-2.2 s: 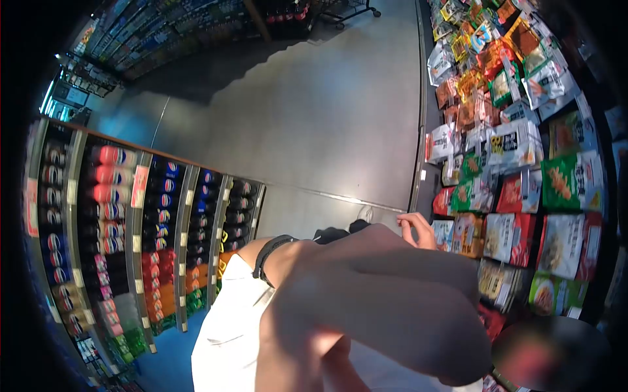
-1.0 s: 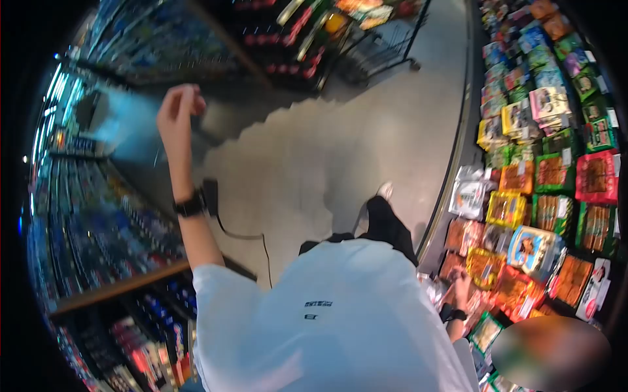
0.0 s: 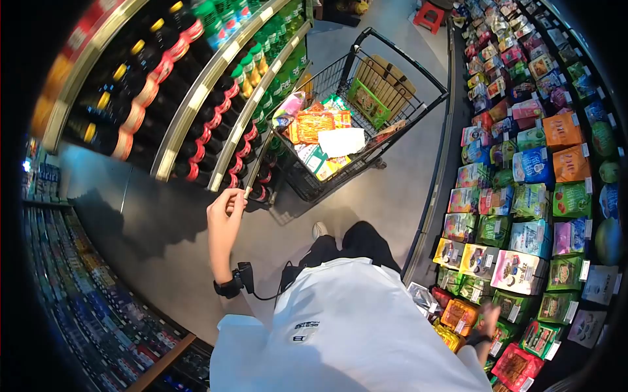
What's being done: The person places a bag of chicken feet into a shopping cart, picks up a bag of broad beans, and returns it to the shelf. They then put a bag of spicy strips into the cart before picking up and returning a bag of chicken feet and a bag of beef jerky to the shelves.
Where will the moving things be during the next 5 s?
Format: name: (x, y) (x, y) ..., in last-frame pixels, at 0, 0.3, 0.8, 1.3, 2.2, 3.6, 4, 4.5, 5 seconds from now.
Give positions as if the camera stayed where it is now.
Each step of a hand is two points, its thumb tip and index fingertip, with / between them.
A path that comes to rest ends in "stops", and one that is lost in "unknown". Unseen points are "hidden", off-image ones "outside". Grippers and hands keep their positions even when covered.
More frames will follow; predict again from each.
green snack bag: (368, 103) (368, 103) (362, 94) (340, 94) outside outside outside outside outside
left hand: (243, 197)/(243, 195) (250, 167)/(250, 167) (295, 254)/(295, 252) (357, 326)/(354, 325) outside outside outside outside outside
right hand: (485, 301)/(482, 304) (461, 105)/(456, 103) (374, 110)/(372, 101) (346, 100)/(345, 88) outside outside outside outside outside

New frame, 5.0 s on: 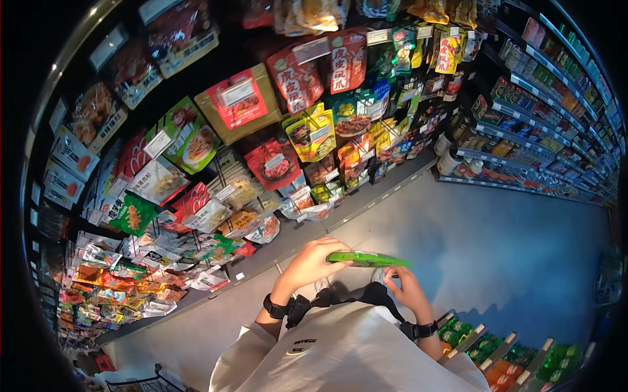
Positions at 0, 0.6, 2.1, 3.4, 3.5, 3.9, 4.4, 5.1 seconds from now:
green snack bag: (368, 260) (370, 223) outside outside outside outside (98, 354) (91, 322)
left hand: (350, 264)/(349, 254) (367, 233)/(353, 222) outside outside outside outside (99, 356)/(99, 355) (89, 321)/(88, 318)
right hand: (387, 280)/(391, 278) (435, 252)/(440, 250) (194, 367)/(196, 360) (143, 386)/(146, 383) (140, 385)/(144, 382) (131, 375)/(133, 372) (107, 348)/(109, 346) (100, 343)/(102, 344)

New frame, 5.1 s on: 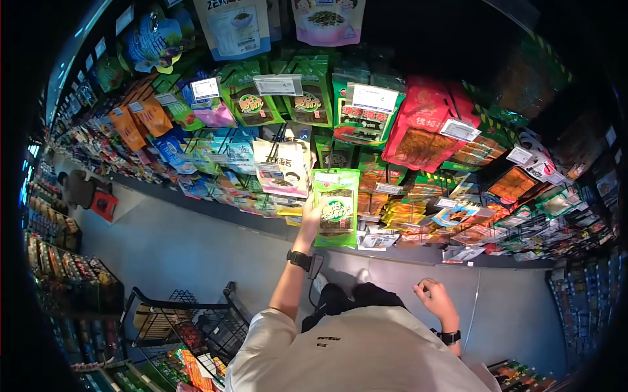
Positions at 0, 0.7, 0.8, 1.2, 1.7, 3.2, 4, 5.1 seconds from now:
green snack bag: (336, 207) (328, 203) (328, 201) (334, 184) (339, 169) stops
dark brown snack pouch: hidden hidden hidden hidden hidden hidden (193, 367) (167, 375)
white sheet of paper: hidden hidden hidden hidden hidden (181, 373) (194, 363) (194, 363)
left hand: (325, 200)/(328, 192) (320, 194)/(322, 189) (320, 191)/(321, 188) (323, 178)/(324, 171) (326, 191)/(328, 195) outside outside outside
right hand: (415, 287)/(421, 291) (402, 273)/(409, 277) (402, 271)/(408, 276) (404, 263)/(410, 268) (420, 256)/(426, 258) (163, 363)/(164, 362) (190, 363)/(189, 362) (162, 368)/(160, 366)

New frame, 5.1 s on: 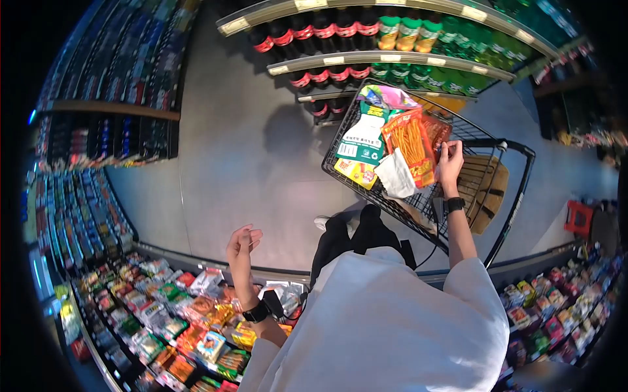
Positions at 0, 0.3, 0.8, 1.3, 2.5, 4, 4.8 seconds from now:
dark brown snack pouch: (435, 132) (437, 186) (180, 259) (151, 255) (99, 236) (110, 261) (130, 266)
left hand: (244, 231)/(251, 227) (231, 227)/(238, 221) (205, 262)/(192, 244) (174, 249)/(172, 244) (103, 236)/(105, 235) (113, 264)/(115, 264) (135, 270)/(138, 270)
right hand: (444, 143)/(448, 146) (453, 171)/(457, 174) (235, 222)/(233, 216) (156, 224)/(146, 214) (110, 211)/(109, 209) (98, 247)/(100, 248) (106, 246)/(108, 246)

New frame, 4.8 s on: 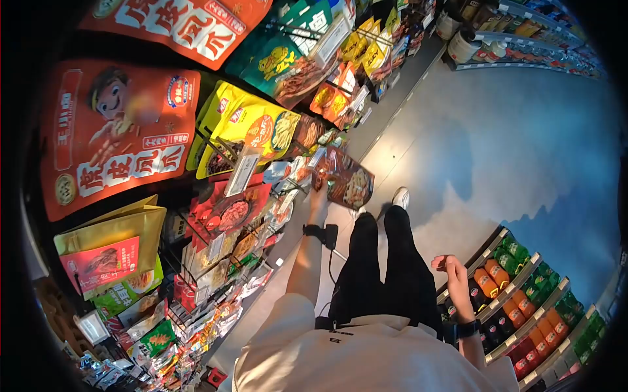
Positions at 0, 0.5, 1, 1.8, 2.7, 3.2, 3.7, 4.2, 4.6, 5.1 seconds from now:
dark brown snack pouch: (344, 178) (334, 163) (330, 158) (316, 144) (309, 162) hidden hidden hidden hidden hidden
left hand: (323, 178)/(322, 177) (315, 169)/(315, 167) (312, 167)/(316, 168) (306, 159)/(302, 159) (330, 234)/(332, 226) (302, 375)/(303, 366) outside outside outside outside
right hand: (451, 255)/(437, 260) (436, 258)/(421, 263) (435, 259)/(421, 263) (444, 263)/(431, 267) (460, 252)/(453, 251) (338, 341)/(345, 334) outside (250, 382)/(251, 380) outside outside

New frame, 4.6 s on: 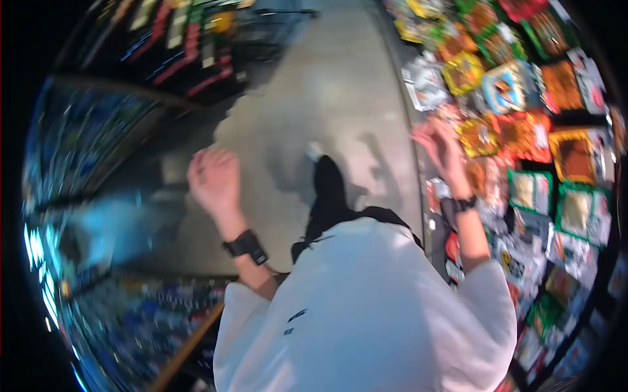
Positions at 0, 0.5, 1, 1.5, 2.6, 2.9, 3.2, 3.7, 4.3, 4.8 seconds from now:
orange bag of spicy strips: hidden outside outside outside outside outside outside outside (317, 10) (410, 107)
left hand: (194, 159)/(197, 158) (176, 30)/(178, 30) outside outside outside outside outside outside (329, 8)/(332, 16) (428, 66)/(432, 80)
right hand: (439, 125)/(430, 133) (420, 23)/(406, 19) outside outside outside outside outside outside (281, 8)/(283, 12) (351, 92)/(363, 125)

